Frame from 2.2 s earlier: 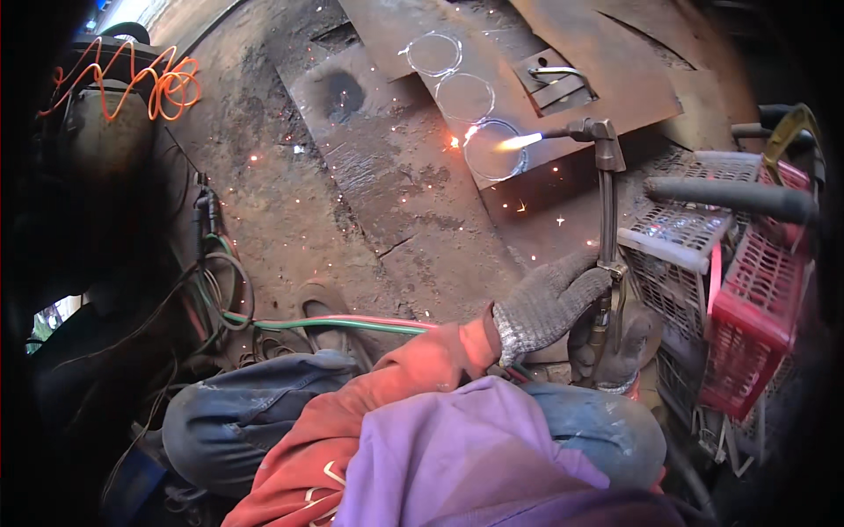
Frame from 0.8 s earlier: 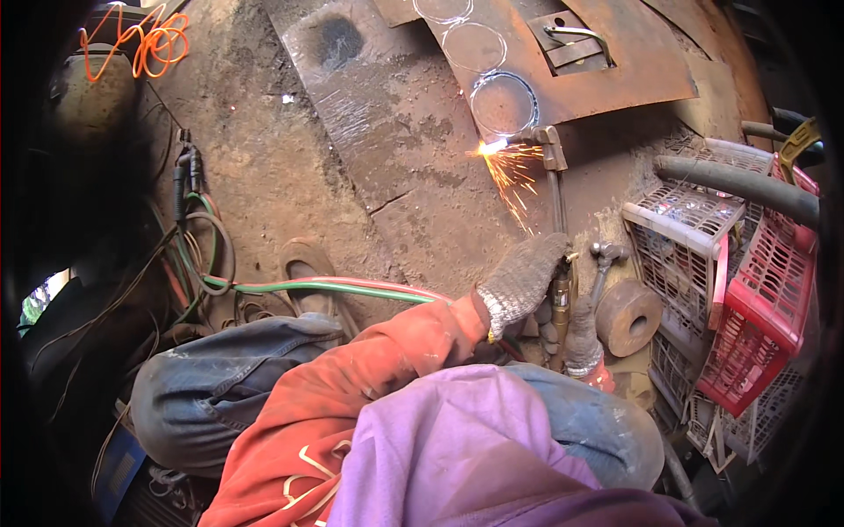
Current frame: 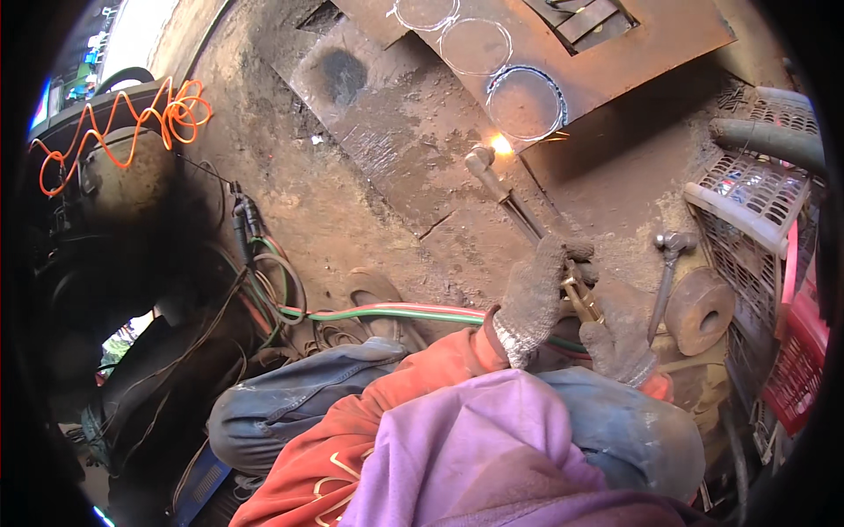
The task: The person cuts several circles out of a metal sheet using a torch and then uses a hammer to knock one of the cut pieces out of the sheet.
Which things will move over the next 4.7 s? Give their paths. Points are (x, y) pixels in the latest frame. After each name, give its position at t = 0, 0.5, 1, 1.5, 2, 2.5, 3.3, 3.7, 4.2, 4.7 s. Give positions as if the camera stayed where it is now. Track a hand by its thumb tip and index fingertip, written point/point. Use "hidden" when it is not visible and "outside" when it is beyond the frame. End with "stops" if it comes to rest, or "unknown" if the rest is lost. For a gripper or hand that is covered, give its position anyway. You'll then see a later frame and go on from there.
brass gas cutting torch: (559, 260) (560, 249) (558, 245) (558, 244) (559, 242) (572, 246) (562, 244) stops
left hand: (550, 237)/(584, 250) (554, 225)/(589, 245) (554, 221)/(589, 242) stops
right hand: (580, 328)/(585, 302) (582, 321)/(593, 307) (582, 319)/(591, 306) (583, 316)/(592, 307) stops

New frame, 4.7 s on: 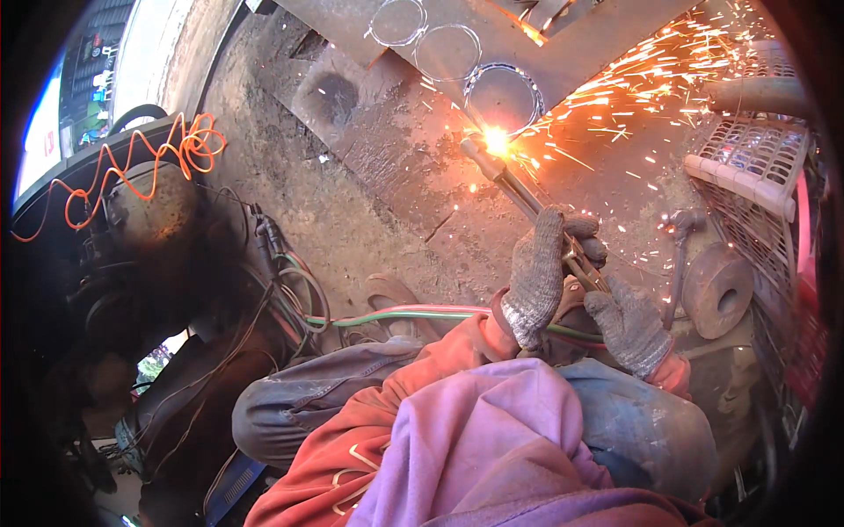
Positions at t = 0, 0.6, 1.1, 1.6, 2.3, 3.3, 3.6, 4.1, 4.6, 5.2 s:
brass gas cutting torch: (558, 236) (561, 237) (565, 237) (565, 237) (569, 238) (572, 238) (573, 238) stops
left hand: (549, 209)/(590, 226) (554, 211)/(591, 228) (557, 209)/(595, 227) (559, 210)/(595, 228) (559, 213)/(597, 229) (564, 214)/(600, 231) stops
right hand: (588, 301)/(600, 291) (590, 300)/(601, 290) (593, 301)/(604, 299) (592, 303)/(604, 302) (593, 304)/(607, 298) (597, 304)/(606, 304) (598, 305)/(606, 304) (598, 305)/(610, 304) (600, 305)/(608, 297) (602, 306)/(611, 304)

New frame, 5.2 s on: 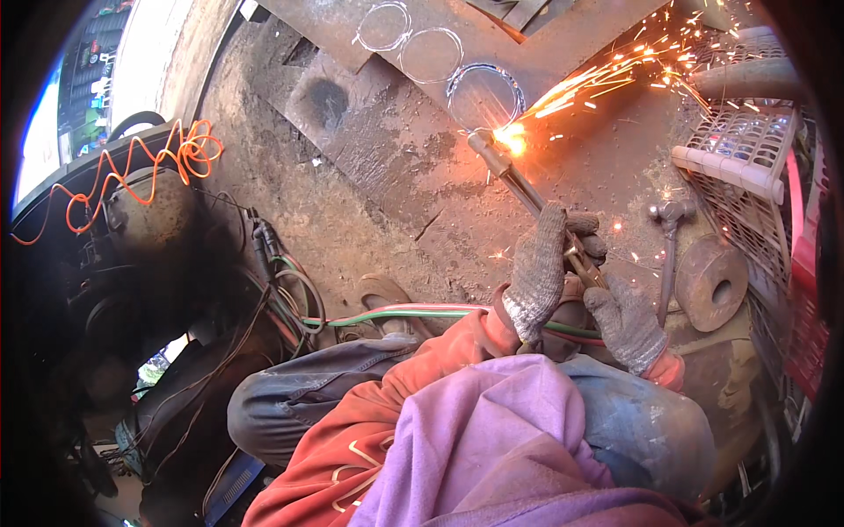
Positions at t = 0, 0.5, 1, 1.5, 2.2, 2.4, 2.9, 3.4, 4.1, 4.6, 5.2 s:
brass gas cutting torch: (562, 233) (574, 231) (598, 169) (588, 176) (578, 173) stops
left hand: (551, 208)/(588, 223) (574, 208)/(605, 226) (605, 234)/(614, 221) (585, 233)/(590, 219) (584, 236)/(588, 219) (583, 240)/(590, 224) (581, 240)/(584, 223) (583, 232)/(586, 218) (586, 235)/(588, 223) (585, 236)/(588, 226) (580, 224)/(586, 222)
right hand: (587, 296)/(597, 295) (602, 299)/(603, 294) (660, 201)/(608, 194) (639, 219)/(609, 223) (621, 210)/(593, 235) (615, 210)/(593, 241) (615, 215)/(598, 238) (622, 207)/(592, 236) (616, 215)/(596, 235) (612, 216)/(598, 237) (608, 208)/(591, 243)

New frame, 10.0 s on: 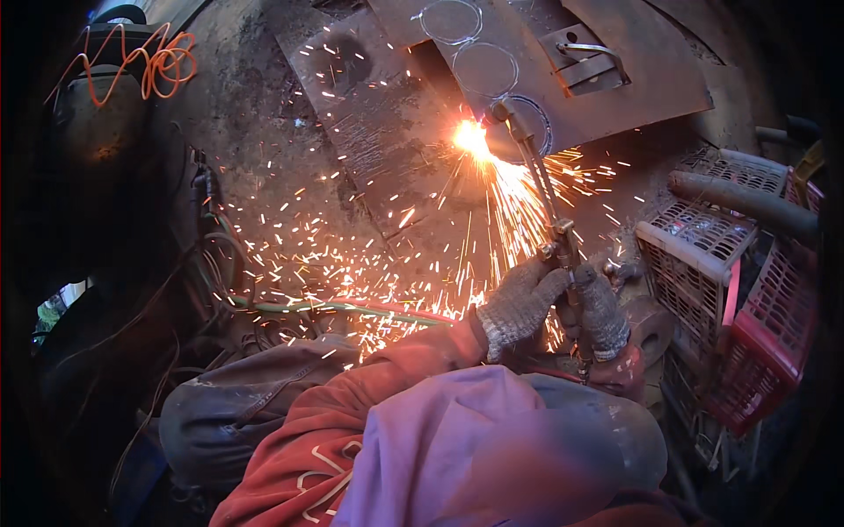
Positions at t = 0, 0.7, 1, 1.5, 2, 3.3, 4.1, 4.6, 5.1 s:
brass gas cutting torch: (562, 233) (533, 275) (440, 209) (323, 232) (282, 237) (241, 173) (657, 155) (648, 204) (604, 235)
ball-peen hammer: (618, 279) (618, 279) (609, 285) (589, 284) (770, 125) (469, 152) hidden hidden (590, 289)
left hand: (567, 276)/(572, 274) (520, 214)/(554, 237) (375, 114)/(442, 150) (257, 181)/(282, 163) (199, 217)/(217, 193) (163, 135)/(226, 111) (674, 151)/(677, 197) (664, 205)/(660, 238) (614, 232)/(617, 262)
right hand: (581, 268)/(556, 285) (697, 340)/(687, 326) (595, 317)/(611, 297) (577, 297)/(582, 283) (657, 172)/(635, 161) (505, 195)/(488, 169) (706, 279)/(664, 282) (689, 264)/(619, 280) (636, 279)/(591, 265)

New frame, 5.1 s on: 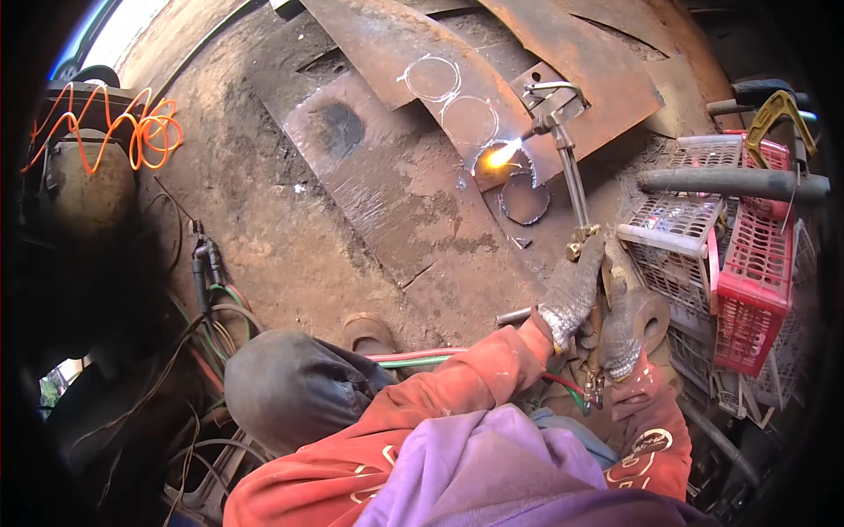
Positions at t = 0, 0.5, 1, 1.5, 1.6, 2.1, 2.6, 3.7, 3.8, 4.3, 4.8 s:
brass gas cutting torch: (588, 244) (579, 242) (578, 242) (596, 191) (570, 170) (523, 245) (521, 239) (522, 233) stops
left hand: (597, 240)/(604, 263) (574, 243)/(595, 259) (587, 243)/(604, 260) (570, 171)/(599, 178) (554, 163)/(588, 163) (522, 243)/(551, 239) (542, 238)/(546, 237) (538, 236)/(549, 235) stops
right hand: (623, 273)/(583, 271) (617, 271)/(576, 267) (622, 273)/(584, 269) (640, 212)/(595, 230) (627, 200)/(597, 237) (557, 308)/(553, 300) (555, 286)/(555, 278) (559, 280)/(558, 275) stops

